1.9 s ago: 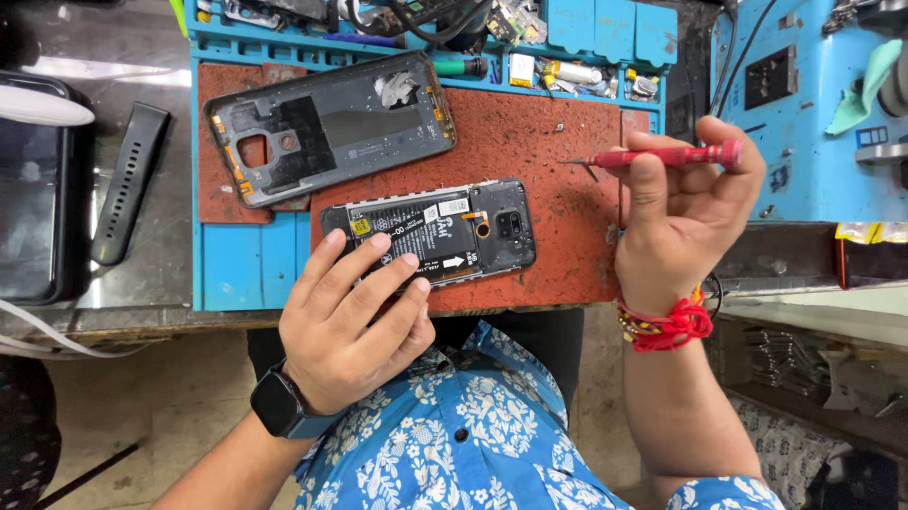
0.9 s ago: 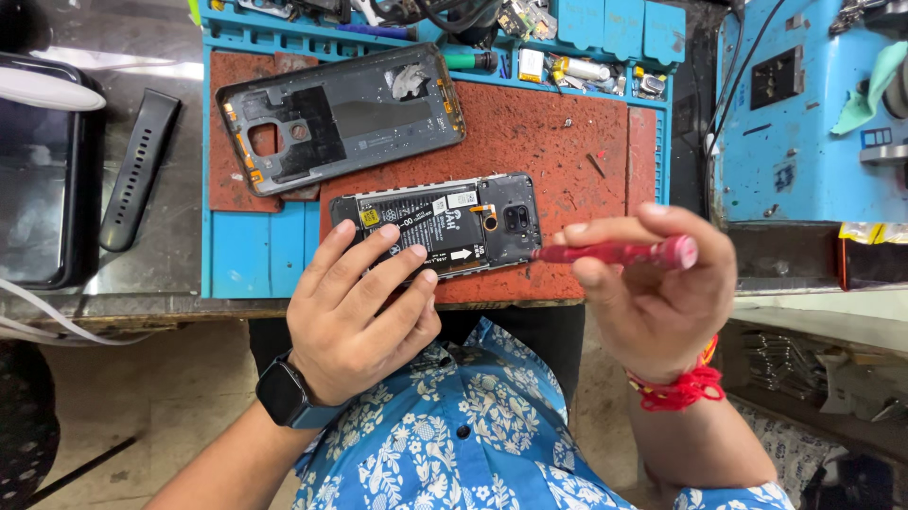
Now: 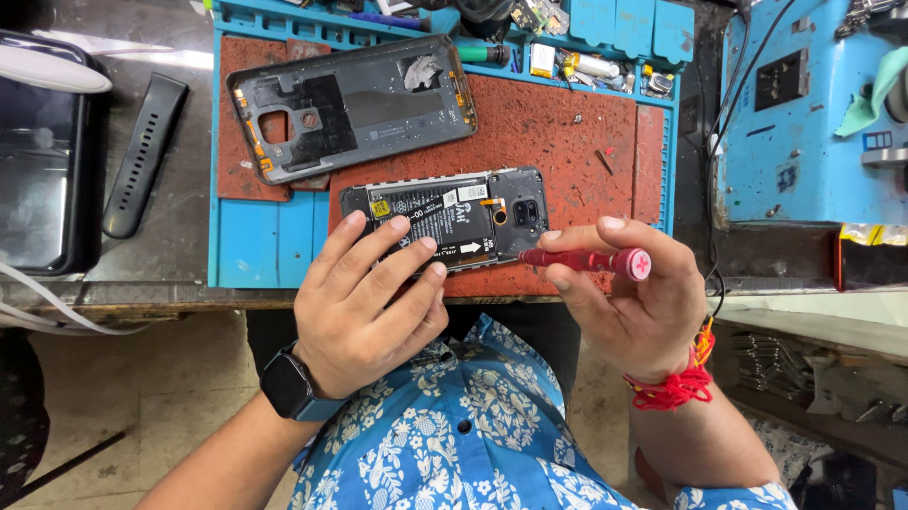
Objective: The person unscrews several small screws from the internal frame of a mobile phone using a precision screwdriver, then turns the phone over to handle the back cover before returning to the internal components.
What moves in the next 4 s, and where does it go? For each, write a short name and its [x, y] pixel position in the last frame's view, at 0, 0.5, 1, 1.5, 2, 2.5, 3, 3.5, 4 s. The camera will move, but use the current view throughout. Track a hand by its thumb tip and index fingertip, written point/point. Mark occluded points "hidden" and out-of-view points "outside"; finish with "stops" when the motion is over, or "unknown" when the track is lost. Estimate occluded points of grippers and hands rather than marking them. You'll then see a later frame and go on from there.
red precision screwdriver: [576, 261] [567, 257] [553, 263] [566, 249] [568, 250] [563, 259] [580, 253] [620, 402] hidden
right hand: [559, 270]/[614, 221] [550, 271]/[585, 216] [540, 294]/[559, 270] [516, 267]/[547, 232] [526, 268]/[551, 231] [535, 286]/[533, 246] [533, 271]/[558, 227] [579, 400]/[593, 402] outside

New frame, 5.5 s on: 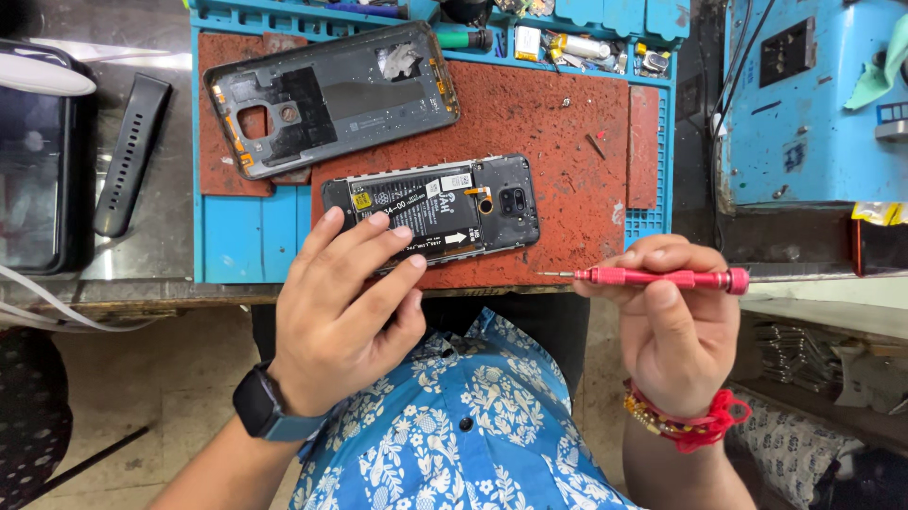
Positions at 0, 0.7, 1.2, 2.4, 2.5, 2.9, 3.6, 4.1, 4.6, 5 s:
opened black smartphone with exposed battery: [431, 214] [431, 214] [449, 217] [440, 232] [441, 233] [413, 271] [383, 260] [400, 232] stops
red precision screwdriver: [653, 278] [649, 249] [614, 248] [695, 297] [687, 283] [691, 277] [682, 250] [596, 264] [557, 257] [556, 255]
left hand: [411, 288]/[420, 261] [404, 335]/[408, 314] [383, 287]/[336, 206] [477, 329]/[497, 329] [473, 301]/[497, 320] [401, 342]/[422, 331] [294, 282]/[337, 248] [308, 223]/[319, 180] [327, 283]/[298, 209] [364, 282]/[355, 230]
right hand: [663, 284]/[654, 264] [662, 257]/[668, 235] [629, 204]/[590, 218] [769, 272]/[689, 292] [772, 268]/[697, 276] [775, 263]/[706, 277] [725, 257]/[698, 237] [616, 273]/[605, 247] [574, 264]/[571, 235] [573, 264]/[568, 235]

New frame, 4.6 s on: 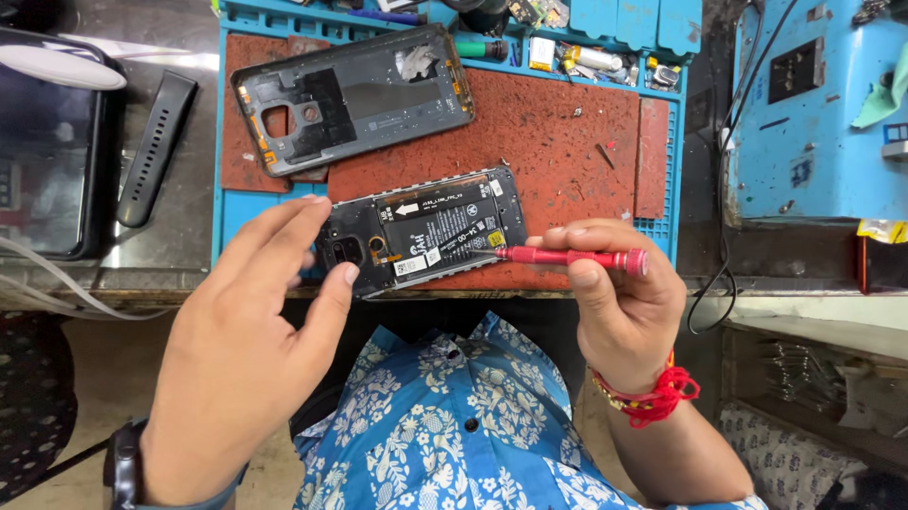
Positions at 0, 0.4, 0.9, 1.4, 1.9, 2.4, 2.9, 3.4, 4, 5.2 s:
red precision screwdriver: [565, 258] [564, 256] [581, 283] [591, 289] [589, 288] [604, 216] [584, 204] [581, 199] [567, 201] [558, 201]
left hand: [344, 274]/[319, 202] [379, 275]/[373, 224] [459, 289]/[464, 264] [467, 289]/[474, 270] [468, 286]/[476, 267] [470, 282]/[471, 250] stops
right hand: [581, 265]/[579, 237] [580, 265]/[576, 238] [609, 293]/[595, 271] [621, 300]/[603, 276] [613, 303]/[601, 275] [603, 216]/[605, 202] [576, 205]/[586, 191] [567, 201]/[582, 187] [549, 215]/[557, 191] [532, 221]/[548, 200]

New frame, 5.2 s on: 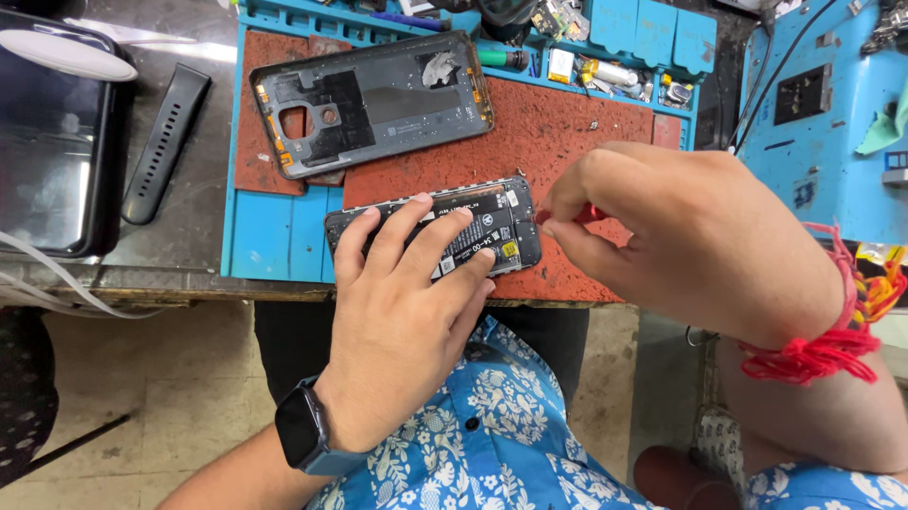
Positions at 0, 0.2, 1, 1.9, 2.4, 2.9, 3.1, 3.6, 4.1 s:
red precision screwdriver: [586, 215] [603, 212] [606, 202] [620, 221] [619, 220] [616, 213] [615, 212] [595, 207] [577, 192]
right hand: [559, 233]/[576, 214] [562, 231]/[595, 215] [559, 222]/[593, 209] [605, 222]/[653, 225] [603, 221]/[650, 224] [595, 217]/[646, 217] [585, 215]/[638, 215] [546, 213]/[585, 201] [534, 207]/[573, 177]

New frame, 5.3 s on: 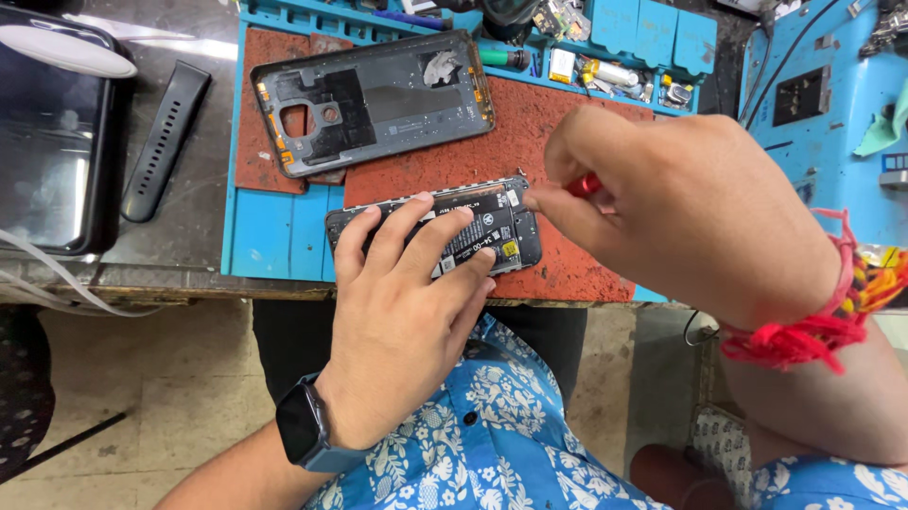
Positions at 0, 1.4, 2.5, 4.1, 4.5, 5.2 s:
red precision screwdriver: [586, 184] [585, 203] [630, 256] [684, 204] [673, 247] [626, 255]
left hand: [486, 286]/[488, 256] [496, 284]/[504, 234] [509, 275]/[524, 227] stops
right hand: [542, 199]/[568, 167] [553, 226]/[566, 176] [594, 269]/[622, 241] [666, 207]/[730, 182] [656, 243]/[720, 218] [613, 258]/[668, 233]

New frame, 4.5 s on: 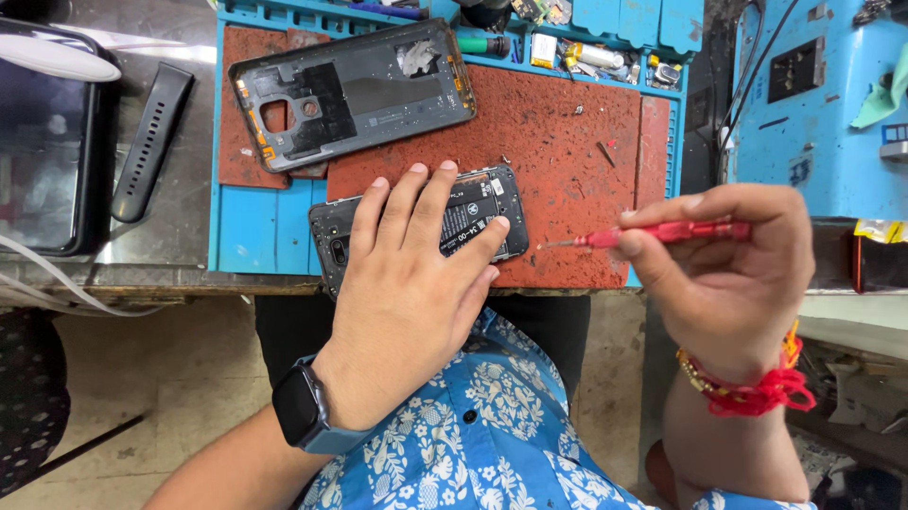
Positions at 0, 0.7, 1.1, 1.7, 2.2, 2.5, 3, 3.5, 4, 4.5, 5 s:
red precision screwdriver: [653, 235] [607, 245] [610, 254] [605, 268] [610, 268] [612, 262] [595, 263] [584, 268] [579, 266] [578, 260] [579, 257]
left hand: [491, 273]/[502, 222] [490, 273]/[502, 219] [499, 277]/[504, 232] [498, 280]/[497, 267] [497, 280]/[501, 247] [499, 280]/[504, 239] stops
right hand: [637, 232]/[699, 203] [595, 249]/[648, 221] [596, 251]/[654, 231] [588, 274]/[650, 252] [590, 272]/[649, 252] [597, 268]/[650, 252] [568, 267]/[619, 251] [554, 279]/[577, 254] [560, 283]/[565, 233] [554, 282]/[563, 237] [558, 282]/[572, 242]

